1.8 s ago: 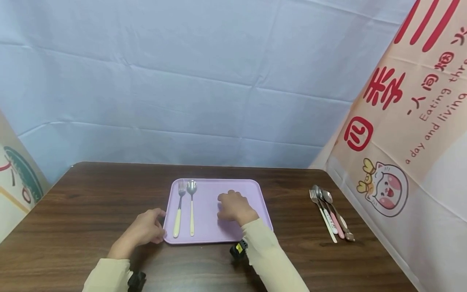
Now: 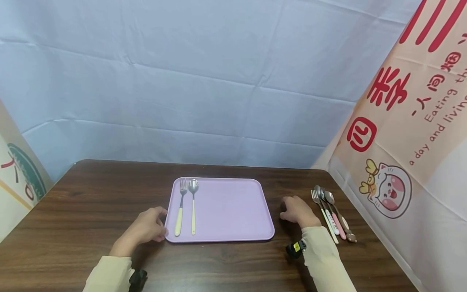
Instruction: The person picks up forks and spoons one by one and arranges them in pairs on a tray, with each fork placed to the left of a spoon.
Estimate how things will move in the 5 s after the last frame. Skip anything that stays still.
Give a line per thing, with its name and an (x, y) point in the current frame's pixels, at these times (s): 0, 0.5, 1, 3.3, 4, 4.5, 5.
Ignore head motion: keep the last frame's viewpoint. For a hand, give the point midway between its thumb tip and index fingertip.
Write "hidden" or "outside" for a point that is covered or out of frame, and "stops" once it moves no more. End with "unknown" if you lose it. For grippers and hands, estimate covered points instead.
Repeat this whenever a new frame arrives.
right hand: (288, 209) (303, 213) (312, 214) (326, 224) (326, 224) (326, 224) (327, 219)

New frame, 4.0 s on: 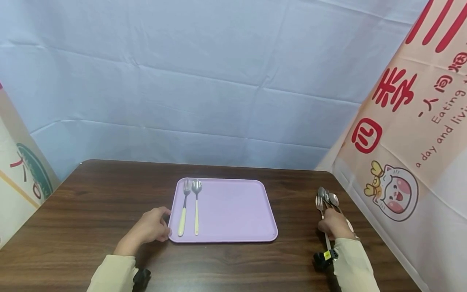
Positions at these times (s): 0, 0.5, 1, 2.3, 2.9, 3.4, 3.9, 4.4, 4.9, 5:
white-handled fork: (323, 217) (323, 218) (324, 214) (308, 212) (291, 209) (278, 207) (264, 208) (250, 207) (238, 208) (236, 208)
right hand: (330, 226) (330, 226) (331, 221) (315, 217) (296, 214) (283, 212) (270, 212) (256, 209) (246, 211) (244, 211)

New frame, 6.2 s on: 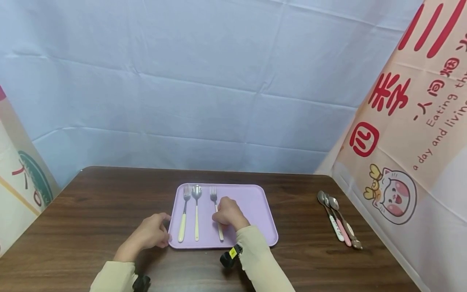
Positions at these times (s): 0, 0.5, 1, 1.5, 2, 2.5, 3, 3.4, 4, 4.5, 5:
right hand: (226, 216) (220, 217) (220, 218) (221, 218) (222, 219) (221, 217) (215, 215) (218, 217) (238, 211) (255, 209) (271, 210)

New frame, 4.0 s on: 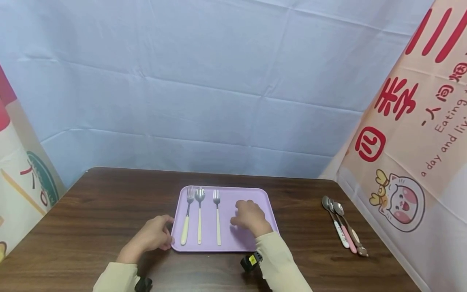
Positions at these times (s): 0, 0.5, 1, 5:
right hand: (241, 215) (259, 212) (275, 214) unknown

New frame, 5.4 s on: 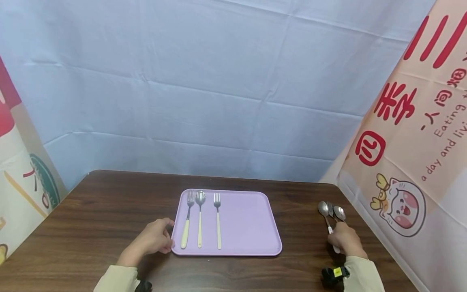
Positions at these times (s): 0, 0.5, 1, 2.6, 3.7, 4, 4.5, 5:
spoon with patterned white handle: (329, 227) (327, 224) (326, 225) (296, 219) (274, 218) (267, 218) (256, 219) (247, 219)
right hand: (340, 239) (338, 237) (338, 237) (306, 231) (285, 231) (278, 230) (267, 232) (257, 231)

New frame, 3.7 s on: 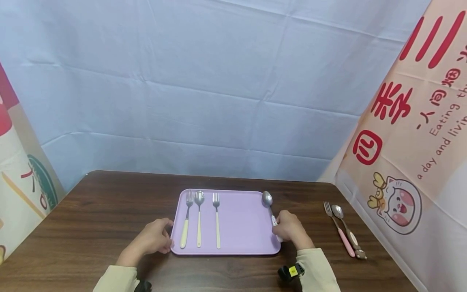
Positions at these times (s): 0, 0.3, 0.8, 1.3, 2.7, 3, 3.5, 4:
spoon with patterned white handle: (273, 217) (266, 217) (255, 219) (246, 218) (233, 219) stops
right hand: (284, 230) (276, 229) (266, 231) (256, 230) (243, 231) (242, 233) stops

